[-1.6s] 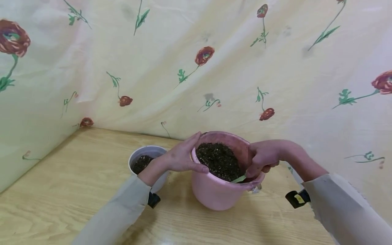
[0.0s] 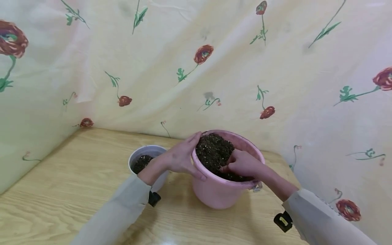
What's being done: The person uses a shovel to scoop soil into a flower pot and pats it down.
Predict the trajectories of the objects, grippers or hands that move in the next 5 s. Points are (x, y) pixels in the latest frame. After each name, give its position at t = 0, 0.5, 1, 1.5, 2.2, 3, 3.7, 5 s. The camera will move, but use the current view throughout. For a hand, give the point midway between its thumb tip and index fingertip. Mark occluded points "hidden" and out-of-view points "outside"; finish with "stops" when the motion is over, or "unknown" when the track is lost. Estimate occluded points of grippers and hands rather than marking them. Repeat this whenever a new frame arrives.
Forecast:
green hand trowel with wooden handle: (218, 163) (221, 158) (225, 158) (230, 158) (233, 149) (235, 141) (237, 139) (211, 136)
right hand: (234, 173) (233, 169) (237, 165) (245, 166) (246, 156) (248, 148) (251, 147) (224, 141)

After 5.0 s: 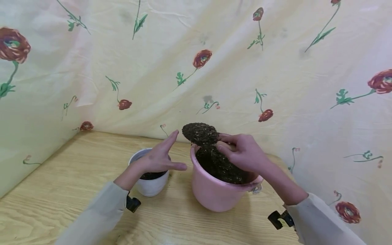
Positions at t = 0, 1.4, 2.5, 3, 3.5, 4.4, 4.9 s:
green hand trowel with wooden handle: (210, 138) (172, 143) (163, 153) (162, 160) (162, 161) (174, 153) (177, 149)
right hand: (222, 143) (191, 151) (183, 156) (179, 161) (179, 162) (190, 155) (198, 152)

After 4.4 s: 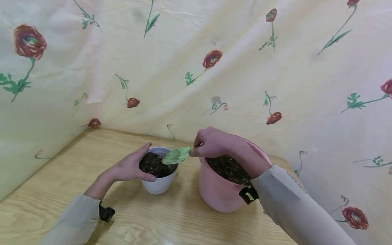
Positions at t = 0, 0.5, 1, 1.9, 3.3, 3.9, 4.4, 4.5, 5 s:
green hand trowel with wooden handle: (183, 154) (187, 150) (198, 147) (219, 144) (244, 153) (255, 156) (260, 159) stops
left hand: (160, 159) (160, 154) (166, 152) (180, 152) (208, 151) (218, 149) (222, 150) stops
right hand: (199, 156) (208, 154) (220, 150) (237, 147) (262, 160) (272, 161) (286, 169) (287, 168) (288, 163)

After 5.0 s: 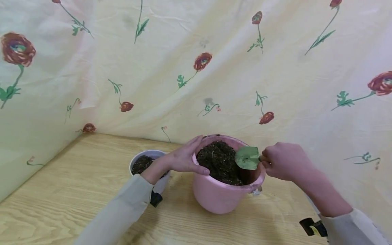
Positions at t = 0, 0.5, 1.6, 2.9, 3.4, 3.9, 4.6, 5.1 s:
green hand trowel with wooden handle: (252, 159) (239, 161) (222, 166) (227, 163) (230, 158) (230, 153) (229, 153) (222, 149)
right hand: (277, 162) (259, 164) (235, 169) (243, 167) (246, 161) (247, 158) (246, 157) (237, 153)

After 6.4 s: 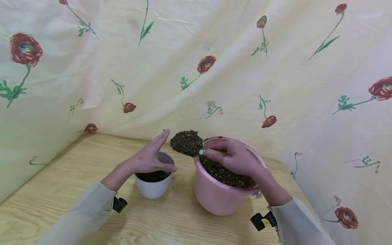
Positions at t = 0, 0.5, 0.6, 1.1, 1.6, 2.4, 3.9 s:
green hand trowel with wooden handle: (197, 148) (183, 151) (181, 152) (173, 153) (167, 156) (167, 162) (178, 164)
left hand: (179, 147) (167, 150) (165, 150) (159, 156) (156, 160) unknown
right hand: (211, 152) (204, 160) (203, 160) (190, 161) (183, 161) (188, 163) (197, 164)

